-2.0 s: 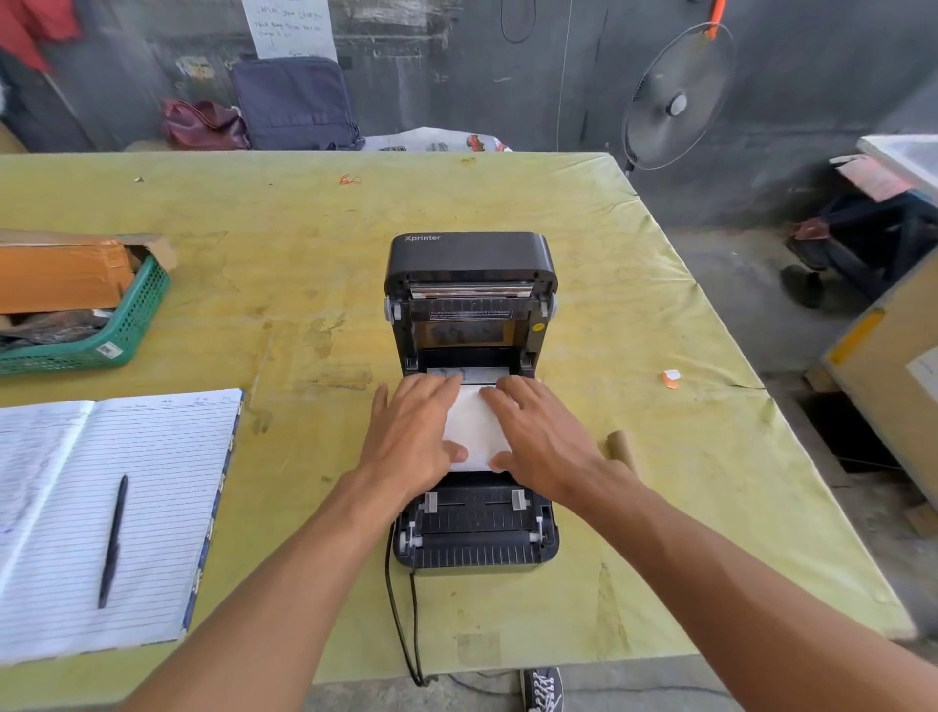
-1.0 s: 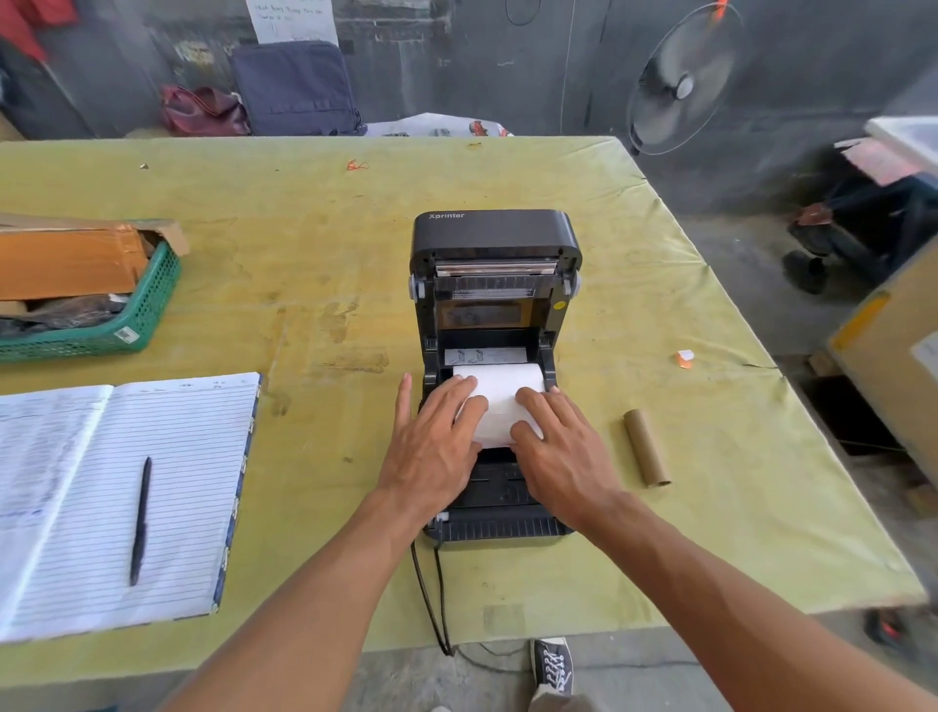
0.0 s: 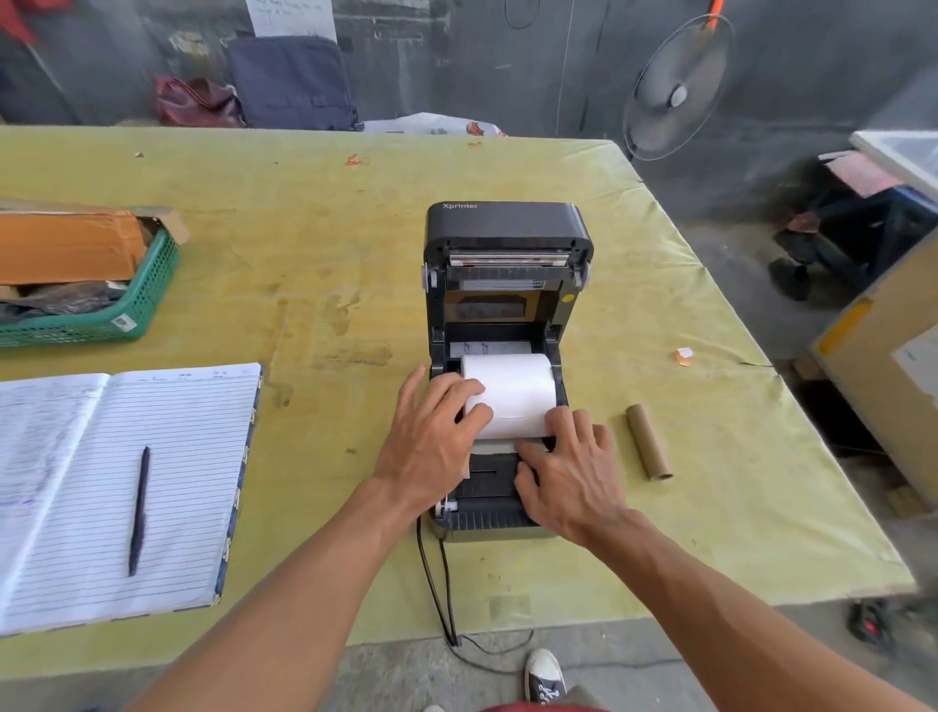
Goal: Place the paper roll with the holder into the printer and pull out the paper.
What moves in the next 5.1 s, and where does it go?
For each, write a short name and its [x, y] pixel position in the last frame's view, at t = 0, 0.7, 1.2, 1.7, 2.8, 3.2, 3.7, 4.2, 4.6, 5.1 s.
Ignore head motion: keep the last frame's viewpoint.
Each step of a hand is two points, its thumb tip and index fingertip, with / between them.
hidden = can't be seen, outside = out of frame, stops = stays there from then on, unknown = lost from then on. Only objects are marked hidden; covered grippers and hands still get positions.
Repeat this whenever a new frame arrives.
left hand: [456, 434]/[473, 420] [473, 485]/[495, 461] [490, 455]/[486, 482] [472, 461]/[485, 474] [460, 495]/[483, 446] [465, 528]/[488, 487] [472, 586]/[495, 549] [467, 578]/[467, 568] [463, 592]/[467, 593] [485, 594]/[476, 586]
right hand: [529, 462]/[540, 463] [547, 471]/[545, 471] [531, 459]/[529, 458] [533, 462]/[544, 474] [538, 482]/[551, 492] [540, 518]/[557, 529] [546, 582]/[549, 555] [556, 571]/[556, 575] [555, 605]/[543, 556] [570, 588]/[558, 561]

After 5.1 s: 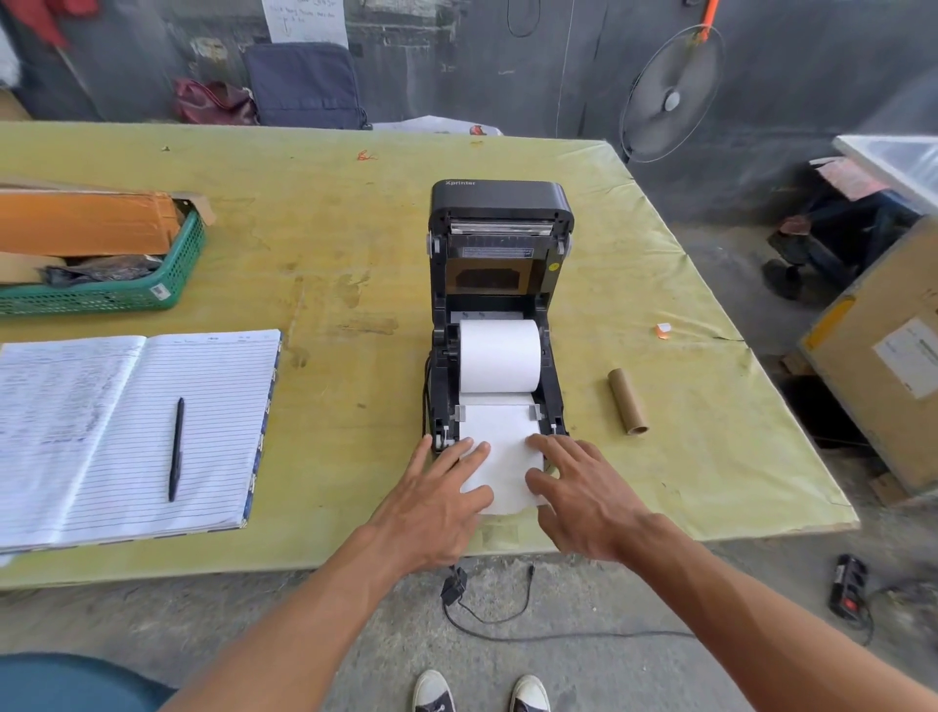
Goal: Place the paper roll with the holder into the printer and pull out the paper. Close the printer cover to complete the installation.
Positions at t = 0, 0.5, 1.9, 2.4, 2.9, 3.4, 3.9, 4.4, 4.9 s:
white paper roll on holder: [498, 357] [499, 359] [491, 376] [491, 376] hidden hidden hidden hidden hidden
black label printer cover: [500, 239] [500, 239] [502, 232] [503, 334] [500, 367] stops
left hand: [478, 511]/[470, 508] [484, 470]/[497, 450] [457, 194]/[445, 243] [461, 305]/[440, 356] [440, 411]/[434, 437] [445, 414]/[433, 437] [445, 414]/[434, 429] [445, 415]/[430, 434] [449, 414]/[429, 424]
right hand: [550, 509]/[541, 489] [535, 416]/[541, 444] [550, 217]/[553, 240] [549, 321]/[567, 343] [566, 402]/[561, 421] [563, 414]/[557, 423] [559, 411]/[556, 423] [560, 413]/[558, 427] [560, 413]/[562, 434]

